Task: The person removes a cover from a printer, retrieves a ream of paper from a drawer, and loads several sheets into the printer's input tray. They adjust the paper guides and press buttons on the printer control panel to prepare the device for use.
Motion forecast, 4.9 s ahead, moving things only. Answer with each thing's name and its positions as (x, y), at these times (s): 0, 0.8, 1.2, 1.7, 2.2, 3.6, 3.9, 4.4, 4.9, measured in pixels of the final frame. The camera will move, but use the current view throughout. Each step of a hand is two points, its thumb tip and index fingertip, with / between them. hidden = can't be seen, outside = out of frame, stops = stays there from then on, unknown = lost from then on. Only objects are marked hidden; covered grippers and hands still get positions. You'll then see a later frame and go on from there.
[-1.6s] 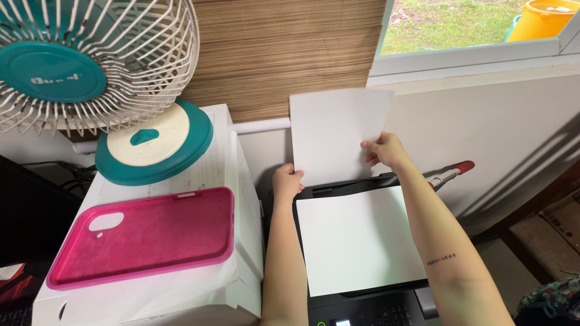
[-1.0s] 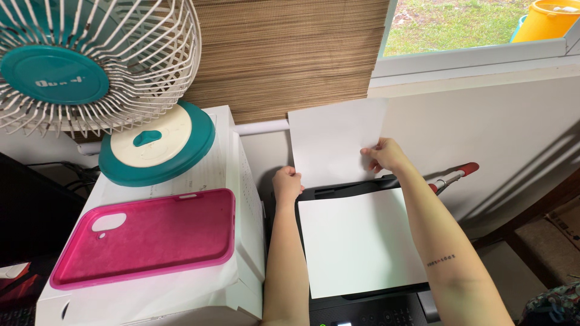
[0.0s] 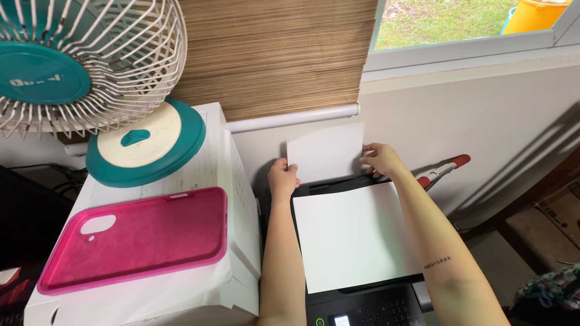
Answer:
left hand: (295, 165)/(290, 160) (347, 241)/(337, 215) (327, 257)/(313, 230) (329, 253)/(314, 226) stops
right hand: (364, 161)/(364, 150) (427, 279)/(401, 231) (412, 270)/(402, 242) (382, 306)/(385, 275) (371, 319)/(383, 271) (372, 315)/(381, 266) (386, 303)/(383, 266) (400, 314)/(384, 266) (386, 308)/(384, 265)

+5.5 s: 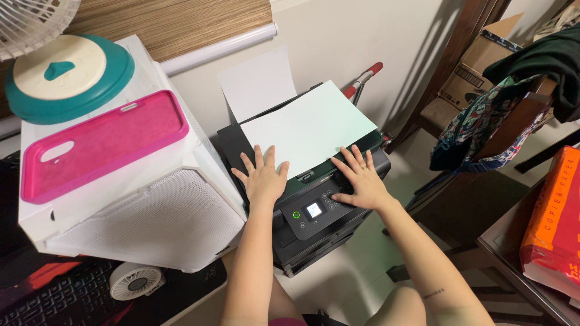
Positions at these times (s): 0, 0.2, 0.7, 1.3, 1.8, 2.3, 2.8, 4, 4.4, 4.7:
right hand: (334, 200)/(333, 159) (335, 201)/(333, 158) (352, 190)/(332, 159) (362, 195)/(354, 173) (337, 214)/(336, 199) (347, 221)/(352, 195) (347, 217)/(350, 193) (324, 195)/(315, 196) (321, 202)/(316, 201) (337, 222)/(337, 224)

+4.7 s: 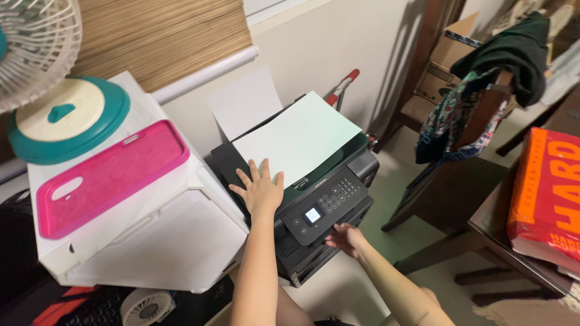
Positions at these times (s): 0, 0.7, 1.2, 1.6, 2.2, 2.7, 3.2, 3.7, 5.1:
black printer output tray with blue tape: (330, 235) (344, 240) (344, 242) (341, 238) (340, 240) (347, 243) stops
right hand: (336, 225)/(337, 227) (358, 238)/(357, 240) (365, 244)/(364, 241) (364, 248)/(359, 227) (357, 252)/(346, 245) (387, 268)/(371, 263) (361, 150)/(362, 132) (347, 137)/(352, 119) (349, 139)/(350, 124)

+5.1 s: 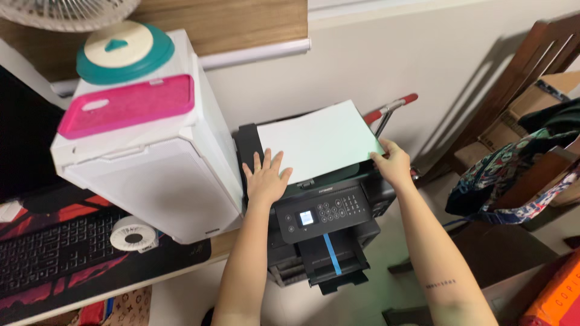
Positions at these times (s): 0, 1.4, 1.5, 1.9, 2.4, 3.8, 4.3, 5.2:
stack of white paper: (318, 142) (318, 142) (317, 142) (318, 139) (312, 135) (299, 133) (299, 133) (294, 136)
left hand: (290, 168)/(280, 152) (290, 171)/(279, 155) (290, 171)/(279, 154) (293, 168)/(281, 151) (336, 165)/(331, 142) (326, 148)/(325, 140) (325, 148)/(324, 140) (323, 144)/(325, 136)
right hand: (372, 152)/(380, 139) (372, 149)/(378, 147) (371, 149)/(379, 148) (372, 142)/(380, 147) (364, 125)/(367, 133) (332, 142)/(329, 138) stops

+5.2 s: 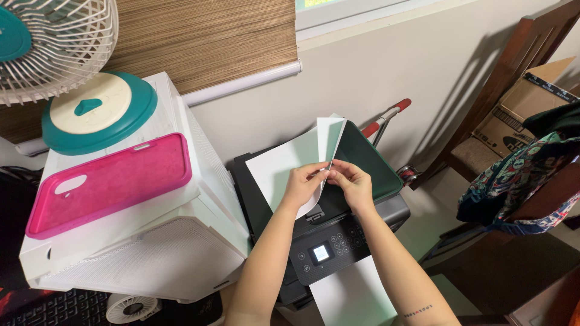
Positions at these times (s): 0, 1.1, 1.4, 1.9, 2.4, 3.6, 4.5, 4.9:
white paper sheet: hidden hidden (330, 146) (331, 143) (352, 152) (279, 86) (282, 92) (286, 97)
stack of white paper: (295, 165) (295, 166) (295, 166) (304, 167) (298, 167) (319, 176) stops
left hand: (327, 173)/(327, 163) (326, 172)/(327, 165) (325, 171)/(327, 165) (326, 170)/(325, 168) (318, 175)/(324, 154) (239, 106)/(240, 107) (247, 128)/(245, 128) (259, 138)/(258, 140)
right hand: (333, 171)/(333, 161) (333, 172)/(334, 161) (332, 174)/(335, 161) (339, 171)/(361, 147) (359, 150)/(356, 154) (314, 104)/(315, 103) (308, 86)/(313, 92) (314, 94)/(316, 97)

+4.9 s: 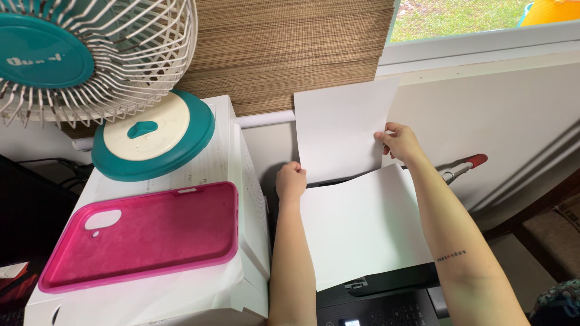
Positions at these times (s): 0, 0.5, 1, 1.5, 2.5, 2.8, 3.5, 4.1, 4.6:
white paper sheet: (343, 131) (338, 135) (332, 135) (338, 133) (337, 135) (339, 138) (333, 151) (331, 151) (342, 167)
left hand: (303, 170)/(302, 171) (301, 165)/(299, 169) (301, 164)/(299, 167) (304, 161)/(302, 159) (299, 157)/(296, 157) (304, 157)/(301, 159) (302, 160)/(299, 159) (298, 154)/(282, 142) (352, 217)/(347, 198)
right hand: (376, 134)/(377, 137) (372, 142)/(377, 147) (373, 159)/(375, 155) (374, 163)/(376, 160) (363, 168)/(365, 166) (371, 163)/(373, 159) (371, 159)/(371, 147) (396, 184)/(398, 156) (443, 317)/(445, 313)

